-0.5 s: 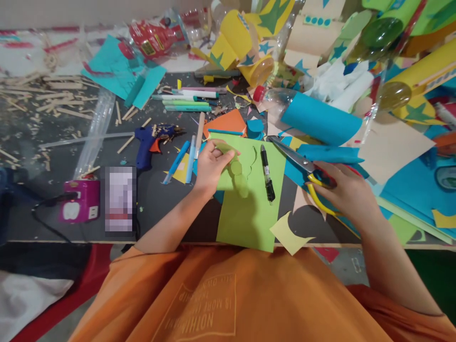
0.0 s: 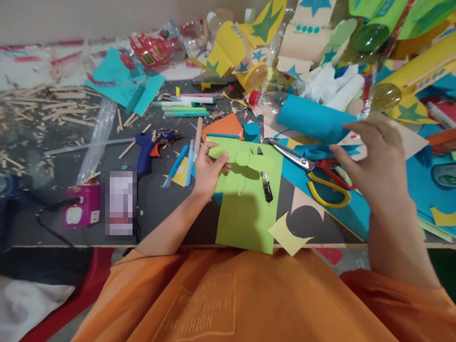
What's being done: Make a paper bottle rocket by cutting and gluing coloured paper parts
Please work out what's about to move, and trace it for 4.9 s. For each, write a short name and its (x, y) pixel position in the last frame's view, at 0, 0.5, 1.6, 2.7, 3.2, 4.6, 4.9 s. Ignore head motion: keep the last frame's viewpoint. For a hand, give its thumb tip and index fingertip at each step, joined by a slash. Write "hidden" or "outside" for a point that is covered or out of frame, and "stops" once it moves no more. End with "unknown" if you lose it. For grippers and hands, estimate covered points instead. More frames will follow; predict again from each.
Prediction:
green paper propeller cutout: (242, 159) (230, 156) (232, 154) (232, 154) (247, 159) stops
plastic bottle wrapped in blue paper: (306, 117) (318, 116) (224, 80) (309, 121) (336, 119) (338, 117) (338, 115)
blue hot glue gun: (151, 143) (151, 143) (151, 143) (151, 143) (151, 143) (155, 141) (159, 129)
black marker pen: (265, 179) (265, 179) (274, 151) hidden hidden hidden hidden
left hand: (233, 150)/(217, 151) (218, 150)/(203, 126) (199, 131)/(191, 143) (237, 163)/(239, 151) (240, 168)/(244, 161) (162, 155)/(143, 151) (171, 155)/(157, 145)
right hand: (327, 144)/(337, 130) (328, 147)/(342, 112) (278, 157)/(273, 144) (298, 145)/(266, 137) (317, 127)/(280, 128) (308, 132)/(286, 132) (305, 133)/(284, 133)

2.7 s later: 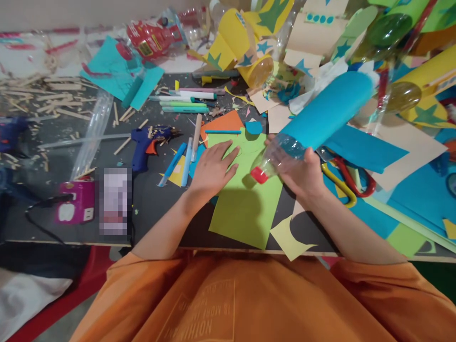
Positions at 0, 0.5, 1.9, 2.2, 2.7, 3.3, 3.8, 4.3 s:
green paper propeller cutout: (241, 152) (247, 160) (250, 162) stops
plastic bottle wrapped in blue paper: (317, 122) (346, 121) (350, 119) (350, 116) stops
blue hot glue gun: (147, 141) (147, 141) (150, 138) (154, 126) (215, 148) (217, 149) (215, 148) (173, 137)
left hand: (236, 164)/(239, 151) (240, 170)/(244, 162) (158, 153)/(138, 148) (167, 153)/(152, 143) (207, 166)/(202, 159) (202, 166)/(205, 159) (210, 166)/(204, 161) (177, 162)/(165, 152)
right hand: (303, 148)/(268, 138) (324, 129)/(283, 128) (314, 134)/(290, 133) stops

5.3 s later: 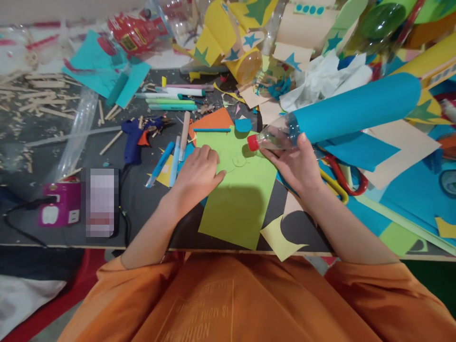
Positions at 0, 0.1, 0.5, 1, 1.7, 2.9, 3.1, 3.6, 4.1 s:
green paper propeller cutout: (239, 161) (239, 158) (236, 144) (239, 143) (240, 144) (233, 146) (234, 146) (233, 145) (237, 142)
plastic bottle wrapped in blue paper: (337, 112) (338, 112) (338, 118) (320, 127) (324, 129) (335, 141) (335, 141) (335, 144) (337, 135)
left hand: (220, 171)/(218, 168) (220, 169)/(214, 170) (230, 161)/(219, 168) (240, 172)/(226, 180) (232, 178)/(239, 159) (211, 164)/(244, 145) (214, 163)/(245, 145) (213, 162)/(247, 145) (197, 150)/(218, 128)
right hand: (301, 132)/(280, 131) (304, 131)/(281, 130) (321, 129)/(284, 128) (298, 139)/(271, 136) (296, 142)/(270, 136) (273, 162)/(269, 138) (273, 161)/(269, 136) (273, 161)/(270, 132) (283, 153)/(274, 134)

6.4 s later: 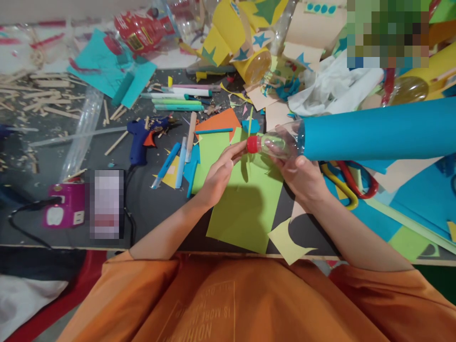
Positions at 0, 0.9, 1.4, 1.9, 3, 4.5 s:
plastic bottle wrapped in blue paper: (353, 135) (354, 136) (350, 142) (347, 151) (348, 137) (350, 140)
left hand: (229, 160)/(250, 145) (229, 171)/(252, 148) (225, 158)/(235, 146) (219, 144)/(247, 140) (230, 165)/(248, 140) (232, 162)/(249, 140)
right hand: (293, 157)/(290, 138) (298, 152)/(292, 138) (287, 157)/(290, 124) (276, 165)/(275, 129) (290, 155)/(284, 149) (293, 157)/(284, 153)

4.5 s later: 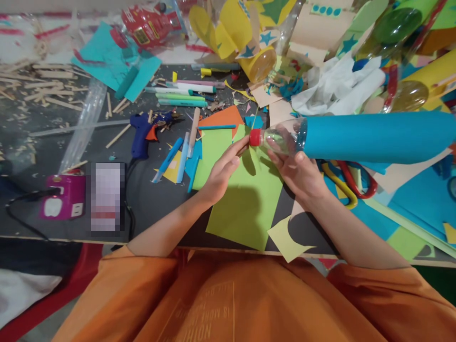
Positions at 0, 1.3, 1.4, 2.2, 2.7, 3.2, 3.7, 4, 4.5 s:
green paper propeller cutout: (252, 140) (255, 133) (256, 134) (249, 141) (257, 175) (263, 184) (253, 169) (256, 175) (256, 176)
plastic bottle wrapped in blue paper: (353, 137) (333, 128) (330, 130) (334, 122) (319, 98) (287, 102) (266, 88) (264, 93) (259, 95)
left hand: (235, 157)/(252, 137) (250, 181)/(260, 138) (256, 187)/(264, 141) (241, 165)/(245, 143) (257, 181)/(252, 145) (261, 185)/(259, 179) (254, 171)/(250, 163) (254, 174)/(252, 167) (254, 174)/(254, 170)
right hand: (296, 153)/(286, 150) (304, 141)/(284, 129) (308, 140)/(287, 130) (307, 142)/(275, 134) (299, 146)/(275, 137) (285, 151)/(277, 137) (278, 165)/(271, 145) (256, 176)/(261, 169) (257, 177)/(259, 171)

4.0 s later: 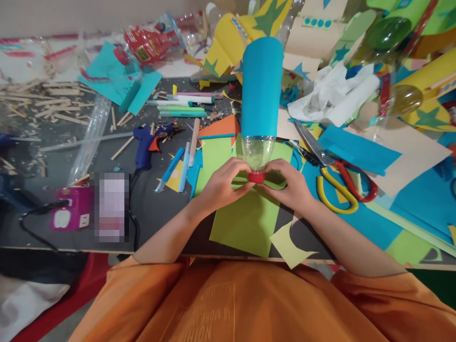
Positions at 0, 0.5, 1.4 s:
green paper propeller cutout: (256, 182) (256, 183) (234, 159)
plastic bottle wrapped in blue paper: (260, 105) (255, 107) (221, 101)
left hand: (255, 182)/(252, 175) (254, 182)/(254, 179) (238, 166)/(224, 154)
right hand: (256, 184)/(261, 177) (257, 185)/(259, 178) (270, 173)/(264, 160)

